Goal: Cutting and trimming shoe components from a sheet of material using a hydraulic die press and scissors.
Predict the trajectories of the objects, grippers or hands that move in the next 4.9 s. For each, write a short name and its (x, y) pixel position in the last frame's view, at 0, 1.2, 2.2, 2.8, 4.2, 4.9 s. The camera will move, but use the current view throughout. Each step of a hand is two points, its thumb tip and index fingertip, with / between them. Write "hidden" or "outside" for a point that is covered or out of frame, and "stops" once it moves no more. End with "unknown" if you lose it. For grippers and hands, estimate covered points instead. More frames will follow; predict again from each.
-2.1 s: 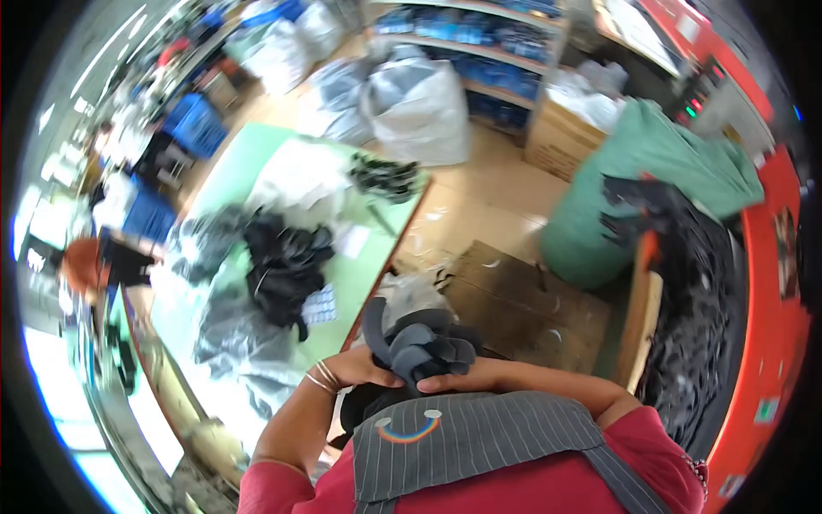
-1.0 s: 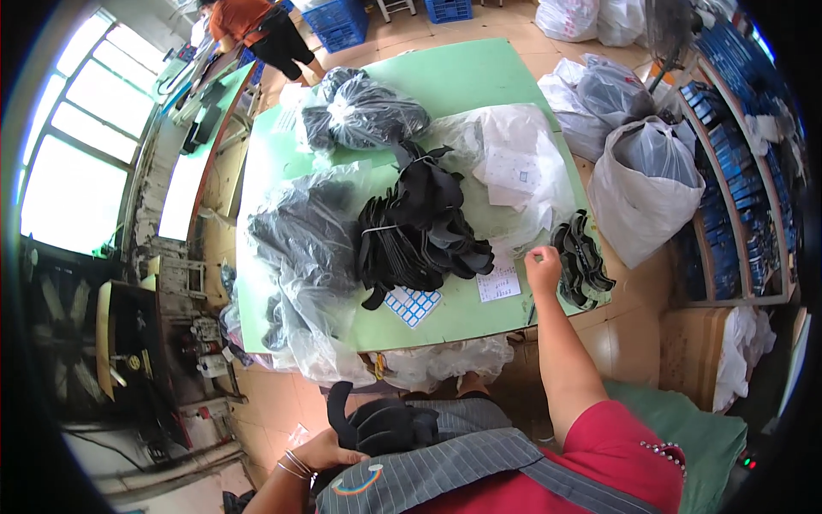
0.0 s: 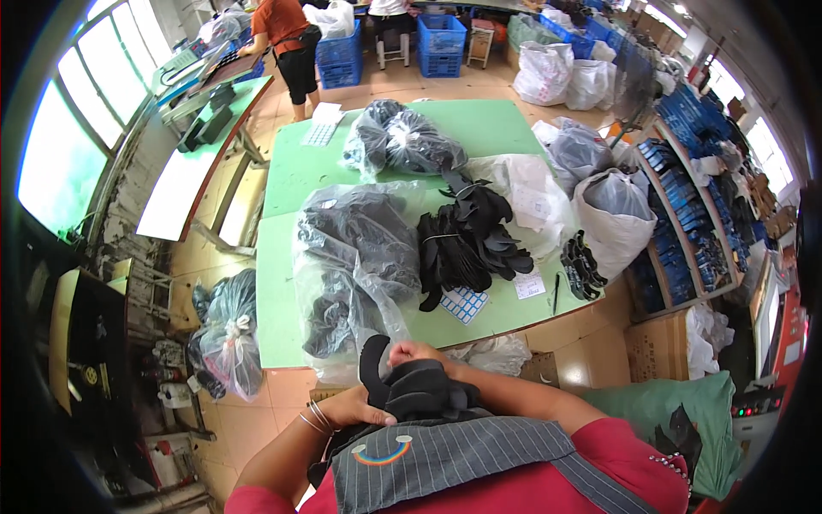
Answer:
bundle of black curved cut pieces: (417, 388) hidden (485, 384) (527, 412) (445, 381) (457, 372)
right hand: (396, 357)/(391, 359) (548, 429)/(526, 430) (482, 338)/(475, 334) (634, 359)/(615, 342) (544, 244)/(540, 253) (525, 273)/(526, 275)

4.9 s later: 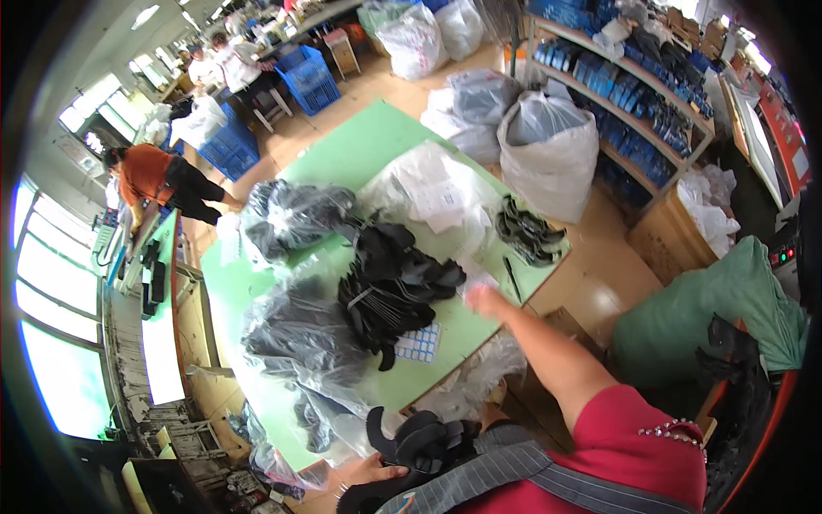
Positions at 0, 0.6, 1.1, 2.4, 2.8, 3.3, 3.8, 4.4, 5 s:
bundle of black curved cut pieces: (424, 443) (429, 436) (435, 444) (365, 298) hidden hidden hidden hidden hidden
layered black sheet with cutouts: (735, 398) (735, 398) (735, 398) (735, 398) (735, 398) (735, 398) outside outside outside
left hand: (402, 473)/(400, 459) (397, 480)/(408, 462) (410, 485)/(408, 445) (356, 286)/(361, 266) (570, 310)/(573, 299) outside outside outside outside
right hand: (459, 308)/(462, 309) (400, 437)/(393, 433) (493, 454)/(490, 469) (498, 459)/(504, 444) (610, 503)/(617, 493) outside unknown

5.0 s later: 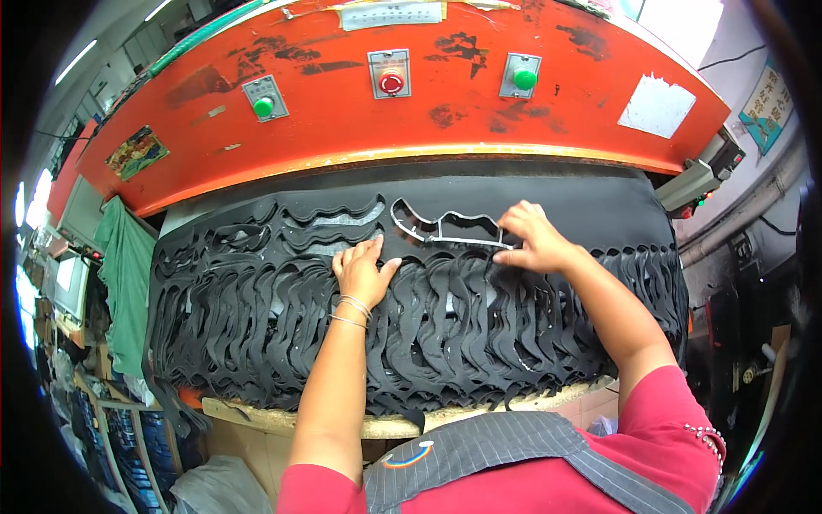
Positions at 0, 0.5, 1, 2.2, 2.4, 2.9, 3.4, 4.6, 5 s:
curved metal cutting die: (452, 229) (446, 229) (447, 228) hidden hidden hidden (446, 236) (535, 212) (533, 207)
layered black sheet with cutouts: (417, 289) (417, 289) (417, 289) (417, 289) (417, 289) (424, 277) (432, 281) stops
sliding cutting board with worn tan edge: (405, 425) (405, 425) (405, 425) (405, 425) (434, 403) (440, 397) (413, 424) stops
left hand: (396, 265)/(379, 239) (395, 263)/(381, 233) (399, 256)/(385, 224) (349, 386)/(345, 391) (418, 421)/(410, 408) (423, 421)/(414, 405) (379, 220)/(386, 205) (479, 237)/(466, 229) (480, 233)/(467, 216)
right hand: (499, 267)/(499, 235) (485, 246)/(492, 202) (486, 242)/(494, 204) (503, 388)/(512, 362) (498, 417)/(506, 389) (510, 410)/(514, 388) (430, 255)/(417, 230) (510, 208)/(517, 187) (515, 203)/(522, 185)

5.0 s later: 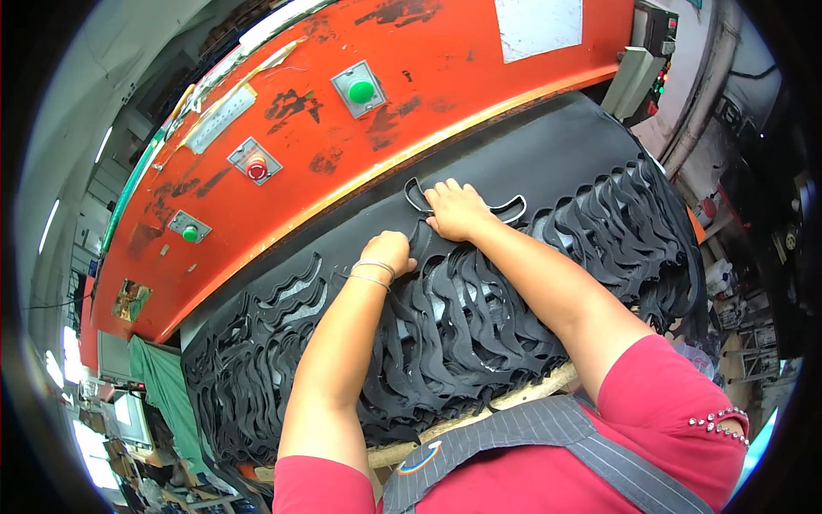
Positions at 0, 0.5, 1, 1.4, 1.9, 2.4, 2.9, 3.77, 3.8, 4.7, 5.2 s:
curved metal cutting die: (462, 209) (461, 210) (460, 210) (457, 214) (400, 301) (380, 208) (360, 243) (372, 240) (372, 240) hidden hidden
small stack of black wavy cut pieces: (392, 257) (330, 276) (325, 280) (330, 321) (339, 373) stops
left hand: (411, 265)/(395, 253) (294, 261)/(305, 263) (278, 257)/(303, 270) (369, 344)/(382, 314) (403, 334)/(370, 291) (366, 323)/(339, 291) (409, 308)/(400, 282) (327, 278)/(319, 258) (327, 278)/(320, 258) (192, 351)/(202, 339) (258, 382)/(262, 397)

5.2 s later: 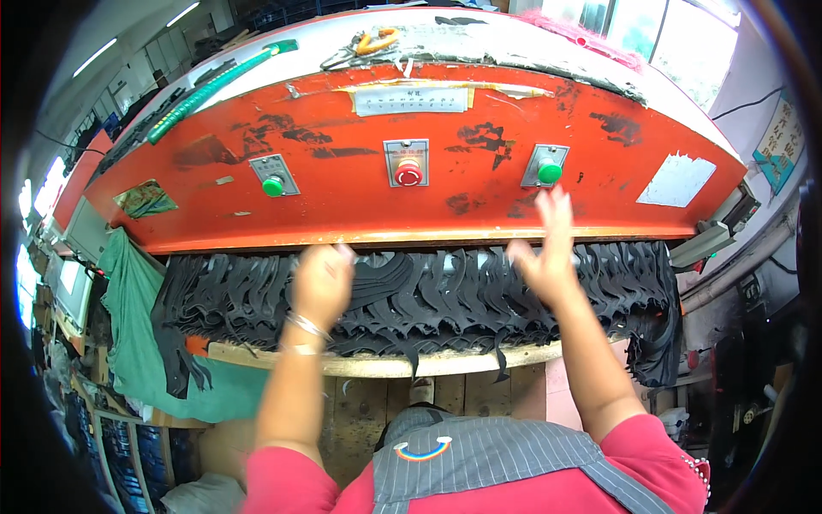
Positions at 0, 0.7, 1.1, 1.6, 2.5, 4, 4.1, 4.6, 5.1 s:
curved metal cutting die: hidden hidden (451, 222) (459, 211) (532, 217) (520, 221) (518, 219) (527, 223) (527, 223)
layered black sheet with cutouts: (417, 296) (422, 279) (429, 295) stops
sliding cutting board with worn tan edge: (411, 366) (433, 366) (388, 394) stops
small stack of black wavy cut pieces: hidden hidden hidden hidden (459, 210) (343, 198) (345, 196) (368, 216) (366, 311)
left hand: (355, 257)/(342, 275) (450, 389)/(443, 366) (398, 234)/(396, 226) (397, 219)/(402, 200) (463, 219)/(458, 206) (326, 185)/(335, 173) (331, 190)/(337, 179) (345, 198)/(344, 201) (295, 225)/(303, 225)
right hand: (508, 256)/(538, 206) (484, 382)/(481, 366) (444, 241)/(444, 228) (434, 229)/(432, 213) (498, 207)/(509, 200) (495, 213)/(510, 194) (496, 212)/(510, 193) (393, 224)/(386, 208) (408, 231)/(409, 204)

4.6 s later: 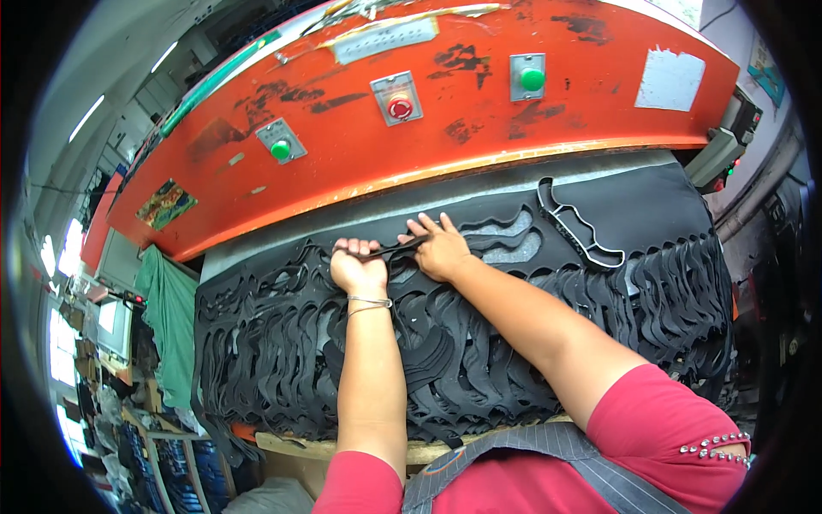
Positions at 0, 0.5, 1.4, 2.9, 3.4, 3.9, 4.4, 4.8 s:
curved metal cutting die: (575, 229) (575, 229) (566, 305) (595, 226) (589, 235) (585, 236) hidden hidden
layered black sheet with cutouts: (462, 296) (462, 296) (462, 296) (462, 296) (462, 296) (528, 321) (516, 349) (516, 349)
sliding cutting board with worn tan edge: (430, 450) (430, 450) (430, 450) (430, 450) (430, 450) (541, 433) (546, 476) (546, 476)
small stack of black wavy cut pieces: (379, 251) (394, 365) stops
left hand: (344, 239)/(343, 243) (259, 329)/(269, 328) (609, 325)/(587, 282) (571, 269)/(549, 243) (566, 265)/(546, 235) (564, 272)/(537, 242) (229, 345)/(200, 337) (257, 321)/(204, 323)
right hand: (410, 255)/(399, 236) (428, 266)/(424, 229) (601, 361)/(584, 336) (630, 242)/(630, 215) (630, 246)/(630, 205) (635, 251)/(639, 207) (626, 256)/(642, 236) (613, 367)/(626, 308)

